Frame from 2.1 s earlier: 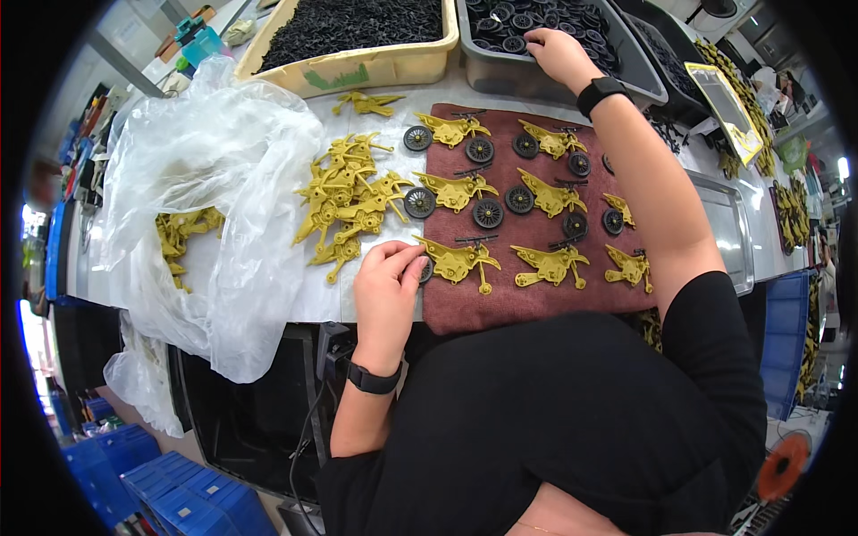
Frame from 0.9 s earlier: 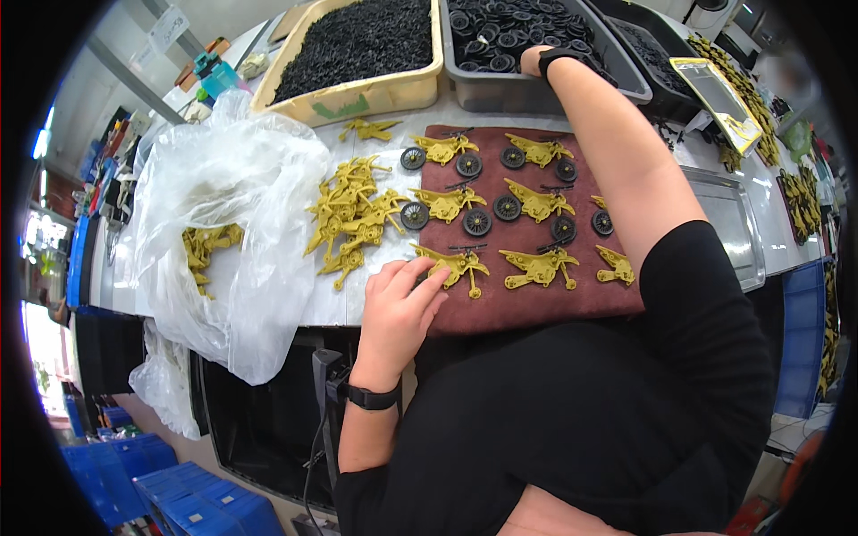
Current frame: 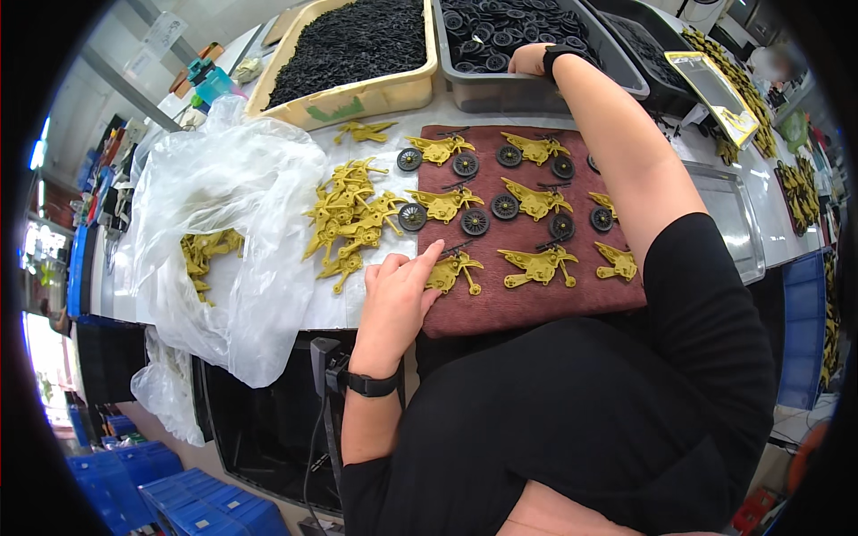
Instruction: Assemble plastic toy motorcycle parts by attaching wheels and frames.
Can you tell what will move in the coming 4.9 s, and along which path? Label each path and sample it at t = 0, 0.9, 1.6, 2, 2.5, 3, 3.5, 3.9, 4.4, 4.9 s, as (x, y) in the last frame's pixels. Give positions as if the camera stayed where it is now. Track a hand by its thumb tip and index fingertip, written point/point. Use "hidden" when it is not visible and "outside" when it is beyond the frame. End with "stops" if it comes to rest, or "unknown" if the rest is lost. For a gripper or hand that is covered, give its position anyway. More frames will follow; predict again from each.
black toy wheel: hidden hidden hidden hidden hidden hidden hidden (526, 263) (513, 279) hidden
black toy wheel: hidden hidden hidden hidden hidden (571, 55) (538, 241) (458, 224) (474, 240) (539, 249)
left hand: (433, 299)/(441, 246) (436, 297)/(436, 244) (429, 294)/(423, 243) (425, 283)/(423, 245) (425, 274)/(427, 247) (456, 247)/(453, 217) (506, 205)/(546, 209) (459, 224)/(458, 196) (479, 243)/(471, 215) (548, 254)/(540, 231)
right hand: (520, 84)/(510, 78) (485, 282)/(482, 275) (541, 62)/(548, 40) (542, 78)/(536, 73) (550, 85)/(534, 67) (564, 37)/(555, 33) (545, 244)/(528, 219) (532, 261)/(532, 245) (518, 258)/(518, 240) (584, 255)/(576, 247)

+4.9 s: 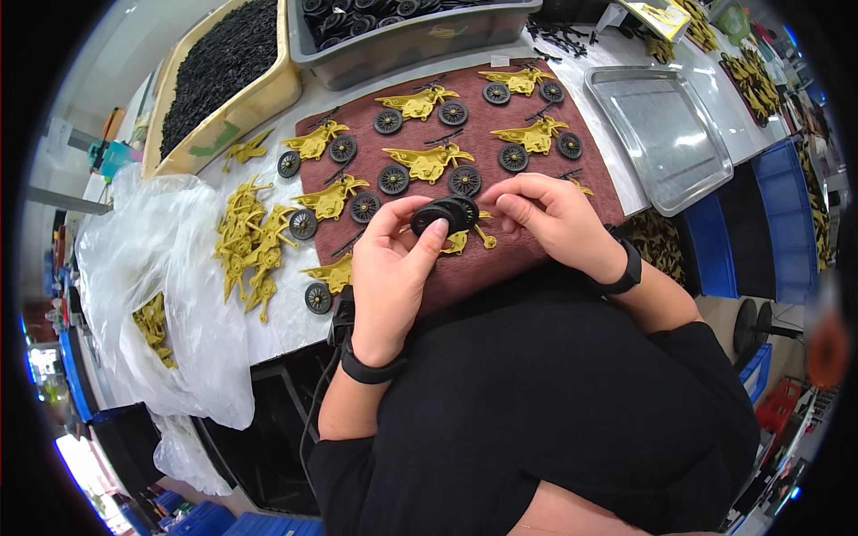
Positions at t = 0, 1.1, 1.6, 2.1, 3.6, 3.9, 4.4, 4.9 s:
black toy wheel: (434, 221) (459, 222) (457, 219) (460, 184) (526, 224) (525, 222) (532, 223) (537, 221)
left hand: (444, 224)/(431, 199) (470, 227)/(453, 206) (467, 226)/(451, 205) (468, 190)/(456, 170) (519, 233)/(515, 211) (519, 232)/(515, 211) (523, 243)/(524, 210) (501, 191)/(487, 165)
right hand: (493, 210)/(483, 203) (500, 225)/(500, 210) (496, 221)/(492, 207) (510, 260)/(496, 225) (588, 237)/(598, 203) (585, 236)/(592, 201) (585, 234)/(593, 203) (599, 209)/(611, 175)

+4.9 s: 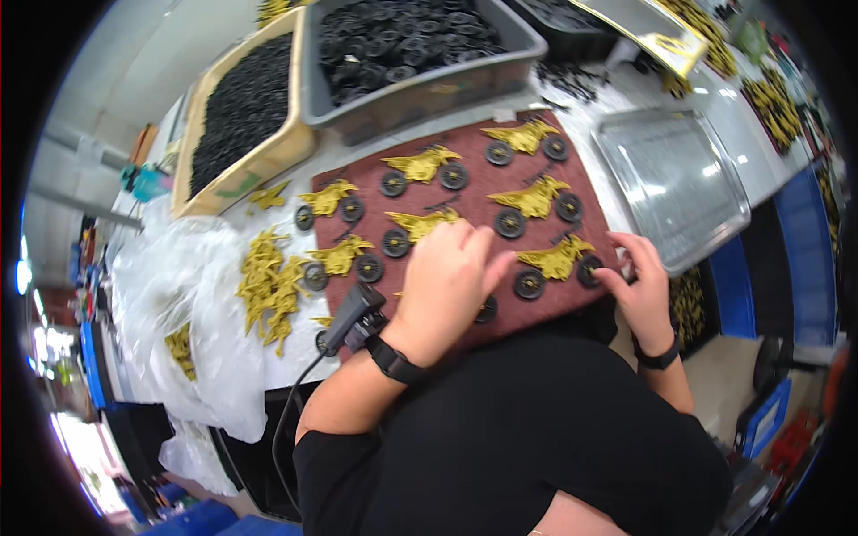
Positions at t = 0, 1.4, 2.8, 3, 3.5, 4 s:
handful of small black pins: hidden (244, 125) (287, 181) (284, 192) (296, 192) hidden
left hand: (493, 260)/(481, 235) (232, 105)/(247, 115) (275, 144)/(297, 135) (273, 159)/(289, 164) (293, 170)/(304, 156) (334, 194)/(334, 187)
right hand: (597, 273)/(612, 237) (633, 228)/(631, 217) (291, 147)/(286, 138) (284, 162)/(284, 157) (324, 131)/(317, 131) (345, 153)/(329, 147)

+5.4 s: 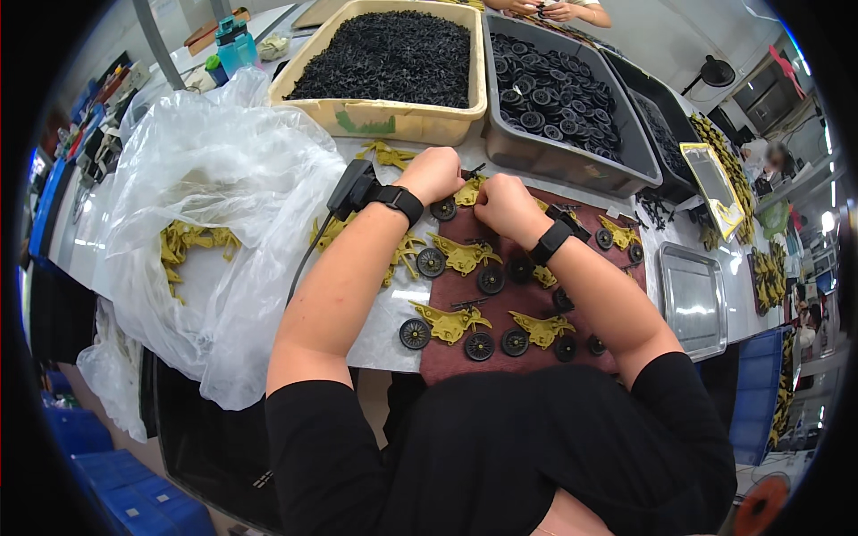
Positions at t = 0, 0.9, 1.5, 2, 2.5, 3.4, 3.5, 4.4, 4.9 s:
left hand: (460, 183)/(453, 179) (475, 156)/(457, 173) (510, 156)/(511, 182) (517, 180)/(509, 188) (535, 202)/(532, 196) stops
right hand: (481, 208)/(482, 208) (486, 192)/(494, 194) (510, 175)/(505, 177) (547, 192)/(541, 187) (555, 228)/(555, 226) (562, 230)/(564, 231) stops

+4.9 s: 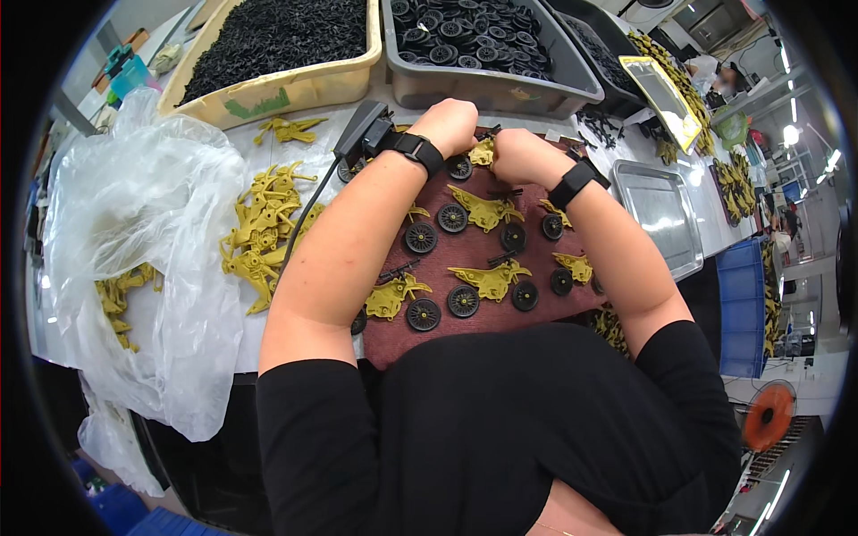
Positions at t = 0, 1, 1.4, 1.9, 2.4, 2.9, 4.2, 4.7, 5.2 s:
handful of small black pins: hidden (485, 131) (516, 139) hidden hidden hidden (563, 153) (563, 178) hidden
left hand: (468, 144)/(463, 136) (506, 104)/(506, 130) (538, 114)/(537, 140) (551, 154)/(545, 149) (541, 150)/(534, 144) (543, 148)/(540, 142) (586, 130)/(579, 157) (587, 150)/(588, 174) (556, 193)/(548, 186)
right hand: (501, 169)/(506, 170) (508, 135)/(504, 119) (556, 139)/(551, 134) (583, 173)/(584, 171) (570, 175)/(569, 176) (569, 175)/(573, 176) (583, 160)/(579, 145) (581, 179)/(571, 173) (589, 221)/(586, 216)

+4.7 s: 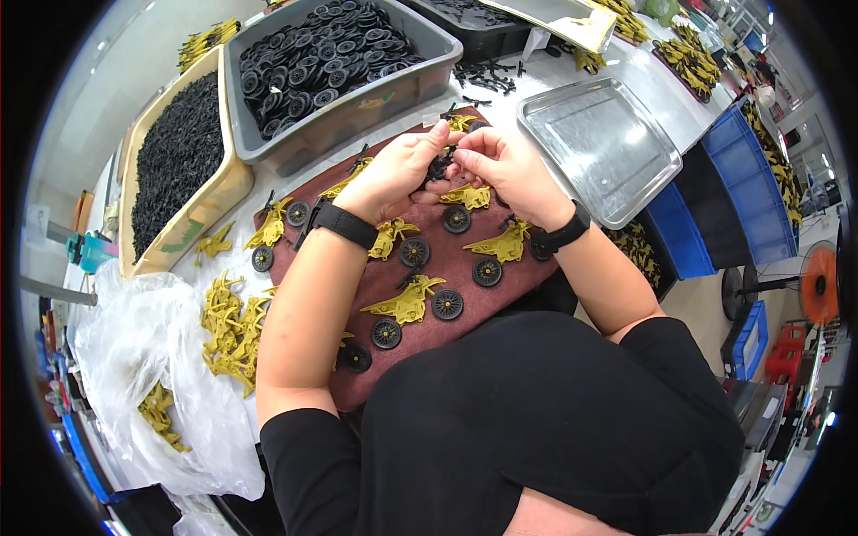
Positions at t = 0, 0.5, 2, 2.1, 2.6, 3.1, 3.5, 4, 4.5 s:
left hand: (445, 124)/(471, 143) (459, 174)/(452, 170) (461, 186)/(452, 179) (461, 187)/(452, 179) (458, 176)/(445, 171) (369, 199)/(360, 195) (370, 227)/(360, 223) (371, 227)/(365, 225) (372, 214)/(370, 214)
right hand: (459, 155)/(451, 153) (502, 188)/(500, 182) (501, 206)/(506, 203) (501, 204)/(505, 202) (485, 172)/(499, 173) (433, 175)/(436, 166) (401, 221)/(401, 215) (409, 242)/(417, 237) (409, 244)/(417, 240)

